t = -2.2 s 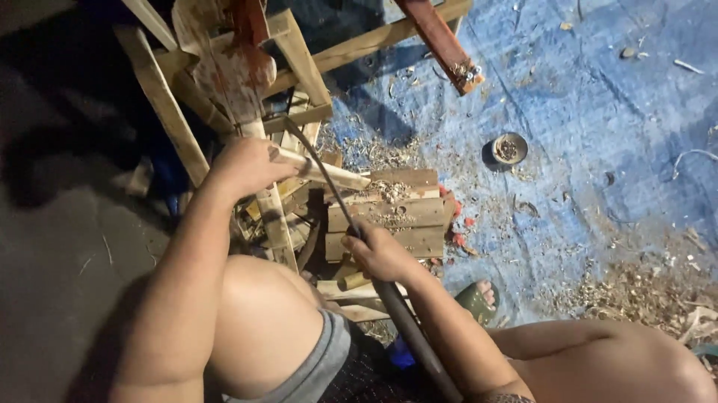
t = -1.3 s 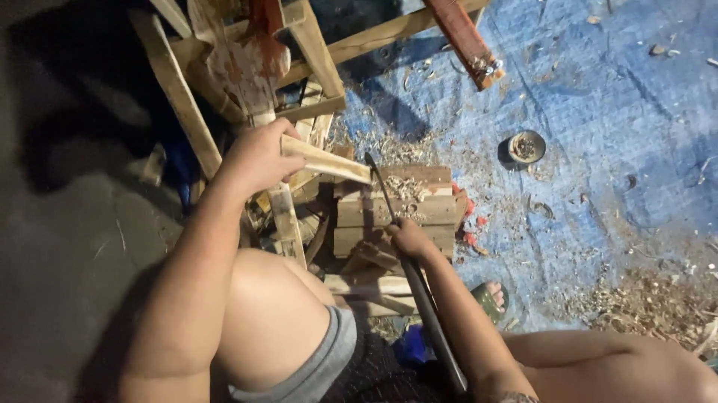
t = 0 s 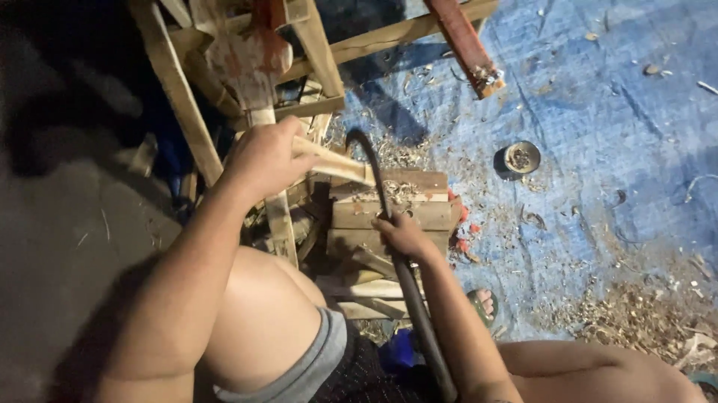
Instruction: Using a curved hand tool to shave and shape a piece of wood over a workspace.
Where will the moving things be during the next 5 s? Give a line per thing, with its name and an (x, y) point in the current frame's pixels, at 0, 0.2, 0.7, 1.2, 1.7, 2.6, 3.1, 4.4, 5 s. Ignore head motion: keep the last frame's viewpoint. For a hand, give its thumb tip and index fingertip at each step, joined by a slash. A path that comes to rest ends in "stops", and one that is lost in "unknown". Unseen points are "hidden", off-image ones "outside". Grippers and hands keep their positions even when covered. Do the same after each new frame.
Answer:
left hand: (317, 157)/(301, 139) (316, 155)/(305, 140) (312, 161)/(297, 141) (313, 157)/(300, 138) (303, 170)/(300, 144) (316, 166)/(305, 139) (318, 163)/(308, 140) (308, 162)/(291, 137) (308, 158)/(290, 135)
right hand: (378, 222)/(378, 225) (383, 214)/(384, 208) (372, 222)/(375, 216) (373, 223)/(374, 221) (377, 223)/(379, 222) (373, 222)/(375, 227) (373, 223)/(373, 225) (374, 221)/(375, 228) (376, 219)/(379, 221)

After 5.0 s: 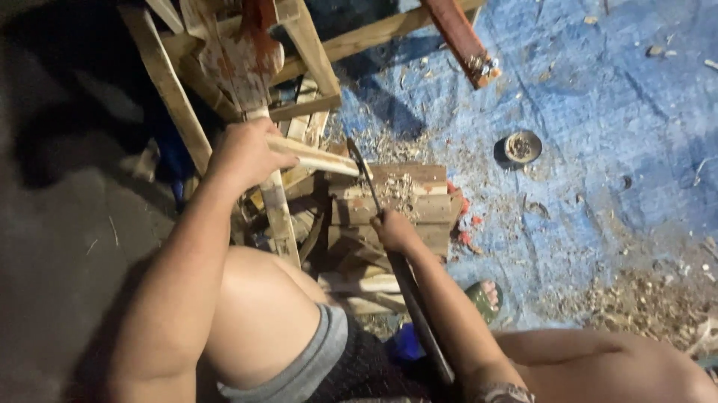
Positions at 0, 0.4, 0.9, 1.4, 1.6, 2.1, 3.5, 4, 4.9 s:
pale tapered wooden stick: (311, 157) (312, 153) (314, 154) (340, 143) (385, 167) (382, 188) (333, 160) stops
long-handled curved knife: (397, 263) (395, 262) (399, 257) (408, 262) (411, 271) (411, 271) (400, 275) stops
left hand: (301, 160)/(283, 137) (297, 161)/(277, 141) (296, 161)/(281, 136) (293, 144)/(291, 127) (309, 162)/(312, 149) (398, 197)/(397, 166) (318, 140)/(310, 132) (309, 141)/(301, 134) (305, 145)/(298, 138)
right hand: (374, 217)/(378, 219) (370, 222)/(376, 225) (373, 214)/(381, 218) (389, 202)/(398, 200) (438, 176)/(421, 181) (371, 218)/(378, 219) (368, 223)/(377, 227) stops

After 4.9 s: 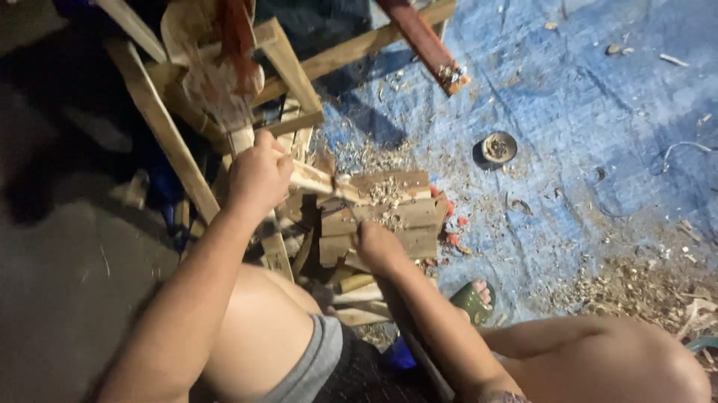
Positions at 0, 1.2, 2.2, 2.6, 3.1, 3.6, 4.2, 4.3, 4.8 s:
long-handled curved knife: (387, 288) (381, 289) (391, 267) (391, 266) (392, 269) (400, 267) (394, 268) (388, 282) (381, 293)
left hand: (284, 163)/(276, 157) (274, 154)/(268, 152) (290, 157)/(285, 150) (289, 156)/(283, 150) (289, 157)/(283, 150) (287, 156)/(280, 149) (285, 157)/(278, 151) (284, 153)/(277, 149) (278, 148)/(274, 149)
right hand: (352, 236)/(363, 239) (340, 234)/(350, 235) (360, 226)/(368, 227) (365, 224)/(373, 226) (368, 226)/(374, 228) (376, 226)/(383, 230) (367, 230)/(375, 231) (351, 234)/(359, 233) (347, 239)/(355, 239)

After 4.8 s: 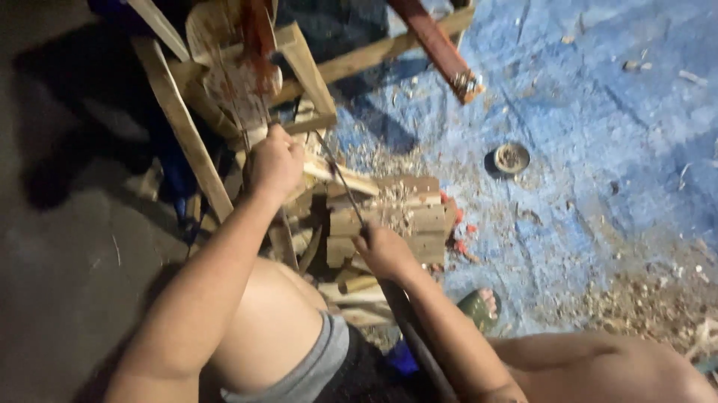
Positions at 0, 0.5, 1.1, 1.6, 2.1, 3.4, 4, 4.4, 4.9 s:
pale tapered wooden stick: (323, 169) (323, 161) (323, 162) (321, 158) (323, 153) (319, 161) (319, 157) stops
long-handled curved knife: (390, 290) (391, 285) (387, 295) (386, 295) (387, 291) (403, 267) (411, 268) (399, 273) (402, 273)
left hand: (295, 139)/(291, 140) (287, 132)/(284, 138) (290, 132)/(286, 134) (293, 132)/(289, 134) (290, 132)/(283, 133) (290, 133)/(286, 133) (278, 133)/(280, 136) (277, 129)/(280, 135) (268, 124)/(268, 126)
right hand: (357, 234)/(365, 235) (356, 232)/(365, 230) (351, 236)/(356, 233) (351, 239)/(359, 234) (351, 239)/(358, 236) (383, 232)/(387, 234) (384, 229)/(390, 230) (372, 231)/(377, 228) (370, 230)/(377, 230)

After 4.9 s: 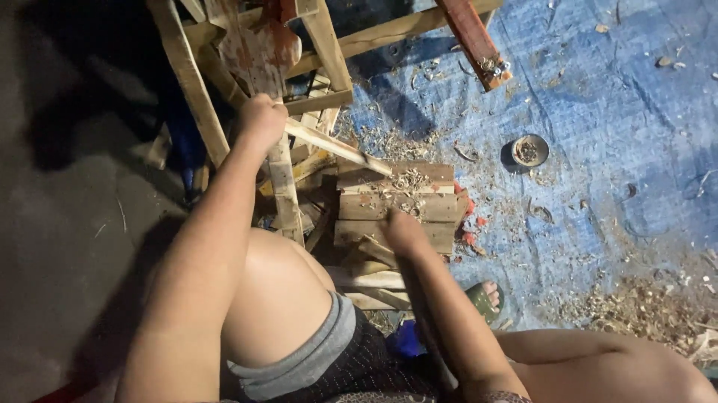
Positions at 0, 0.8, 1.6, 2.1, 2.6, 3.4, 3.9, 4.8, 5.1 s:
pale tapered wooden stick: (331, 146) (325, 151) (316, 139) (321, 147) (327, 145) (344, 152) (340, 157) (337, 155) (337, 150)
long-handled curved knife: (407, 269) (400, 285) (402, 264) (407, 264) (402, 264) (399, 287) (398, 280) (410, 264) (397, 279)
left hand: (282, 111)/(281, 114) (279, 110)/(277, 115) (273, 105)/(272, 109) (272, 105)/(271, 111) (298, 115)/(295, 117) (324, 143)/(317, 131) (322, 150)/(316, 132) (321, 155)/(309, 132) (316, 155)/(310, 128)
right hand: (378, 224)/(385, 225) (368, 235)/(377, 234) (376, 228)/(380, 226) (385, 228)/(390, 227) (380, 227)/(383, 229) (363, 233)/(371, 229) (370, 226)/(376, 225) (390, 224)/(397, 225) (364, 226)/(371, 225)

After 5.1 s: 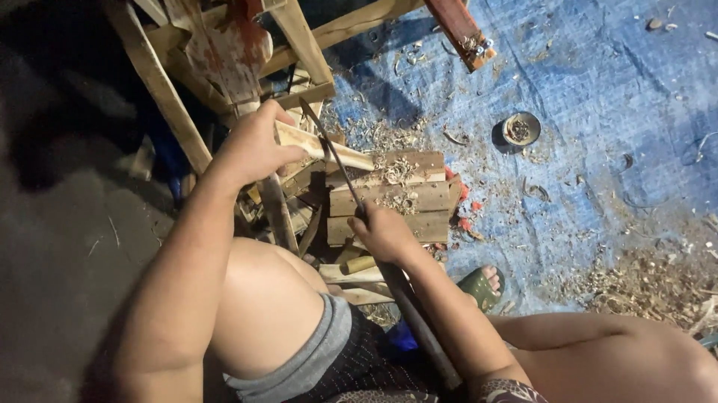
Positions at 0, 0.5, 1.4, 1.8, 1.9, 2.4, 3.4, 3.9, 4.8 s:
pale tapered wooden stick: (316, 147) (310, 140) (304, 140) (302, 139) (301, 139) (312, 137) (312, 143) stops
long-handled curved knife: (390, 273) (391, 272) (396, 265) (401, 258) (401, 257) (390, 275) (397, 266) (398, 265) (400, 254)
left hand: (295, 154)/(287, 126) (277, 130)/(266, 115) (263, 125)/(260, 111) (263, 123)/(258, 110) (268, 122)/(259, 109) (287, 113)/(259, 112) (294, 114)/(269, 112) (301, 121)/(275, 117) (292, 116)/(265, 114)
right hand: (353, 222)/(361, 220) (356, 225)/(363, 222) (369, 228)/(376, 228) (374, 220)/(382, 221) (376, 220)/(384, 222) (354, 227)/(363, 223) (366, 214)/(374, 214) (370, 216)/(378, 215) (373, 217)/(380, 216)

